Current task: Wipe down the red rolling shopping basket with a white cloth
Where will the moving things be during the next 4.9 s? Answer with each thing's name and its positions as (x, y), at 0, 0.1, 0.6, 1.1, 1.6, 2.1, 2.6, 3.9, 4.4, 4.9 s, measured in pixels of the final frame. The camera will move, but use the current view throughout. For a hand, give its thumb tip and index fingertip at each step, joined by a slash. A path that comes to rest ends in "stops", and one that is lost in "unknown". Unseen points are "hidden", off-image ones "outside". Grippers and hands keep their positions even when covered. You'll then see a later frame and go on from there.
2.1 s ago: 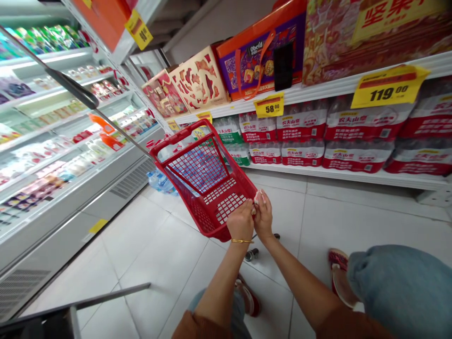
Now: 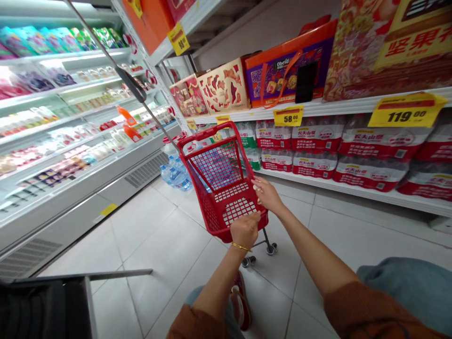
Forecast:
red rolling shopping basket: (223, 183) (224, 183) (227, 184) (229, 182) (233, 178) (240, 176) (243, 174) (251, 169) stops
small white cloth: (255, 186) (253, 187) (255, 192) (245, 201) (248, 203) (258, 214) (256, 211) (256, 205) (258, 206) (261, 210)
left hand: (256, 218)/(261, 212) (253, 221)/(259, 215) (245, 227)/(251, 223) (240, 223)/(241, 216) (246, 219)/(247, 206) (250, 218)/(250, 204) (253, 217)/(254, 203) (253, 213)/(256, 199) stops
right hand: (256, 189)/(249, 180) (257, 192)/(248, 182) (254, 197)/(248, 186) (245, 198)/(242, 188) (248, 203)/(246, 192) (256, 217)/(257, 207) (254, 220)/(257, 209) (257, 208)/(256, 196) (258, 213)/(258, 202) (259, 218)/(258, 208)

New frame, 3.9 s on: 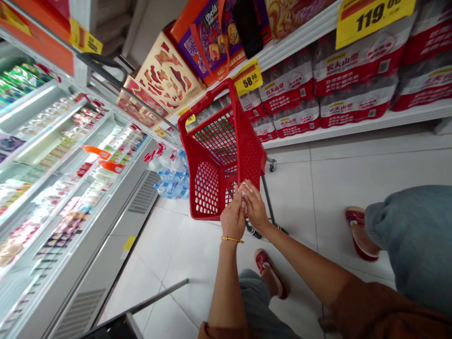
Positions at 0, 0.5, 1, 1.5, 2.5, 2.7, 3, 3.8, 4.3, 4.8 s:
small white cloth: (243, 193) (246, 193) (253, 195) (254, 198) (246, 189) (245, 191) (247, 200) (241, 207) (242, 200) (230, 183)
left hand: (243, 203)/(241, 187) (243, 203)/(242, 188) (242, 203)/(242, 188) (240, 204)/(240, 189) (243, 205)/(239, 189) (241, 206)/(238, 190) (236, 208)/(234, 193) (227, 199)/(226, 191) (228, 202)/(226, 186) (229, 201)/(224, 186)
right hand: (245, 196)/(240, 184) (250, 200)/(244, 189) (254, 203)/(248, 194) (258, 204)/(251, 196) (246, 197)/(243, 185) (246, 201)/(243, 188) (248, 207)/(244, 195) (244, 214)/(239, 202) (244, 204)/(240, 191) (232, 188)/(226, 177)

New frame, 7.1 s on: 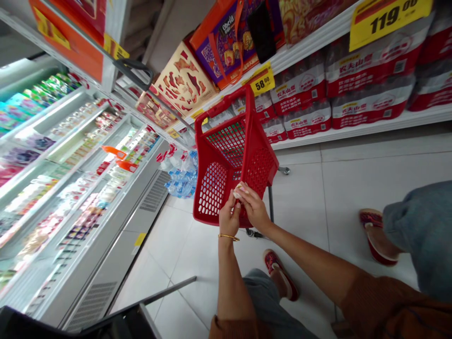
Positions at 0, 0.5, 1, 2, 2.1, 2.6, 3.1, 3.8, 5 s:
small white cloth: (238, 192) (243, 196) (237, 190) (249, 202) (250, 203) (248, 199) (239, 193) (247, 201) (235, 184)
right hand: (242, 198)/(236, 188) (247, 199)/(240, 190) (237, 199)/(232, 188) (251, 209)/(246, 200) (252, 211)/(247, 202) (251, 206)/(247, 194) (239, 199)/(236, 187) (250, 208)/(246, 199) (233, 190)/(232, 175)

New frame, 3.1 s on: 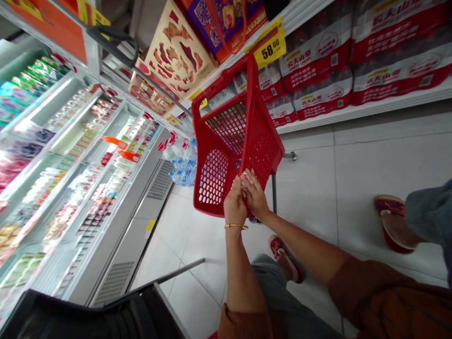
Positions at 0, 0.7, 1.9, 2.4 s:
small white cloth: (244, 182) (253, 190) (239, 172) (245, 175)
right hand: (244, 188)/(240, 175) (256, 197)/(252, 187) (237, 178)/(236, 163) (248, 183)/(243, 172)

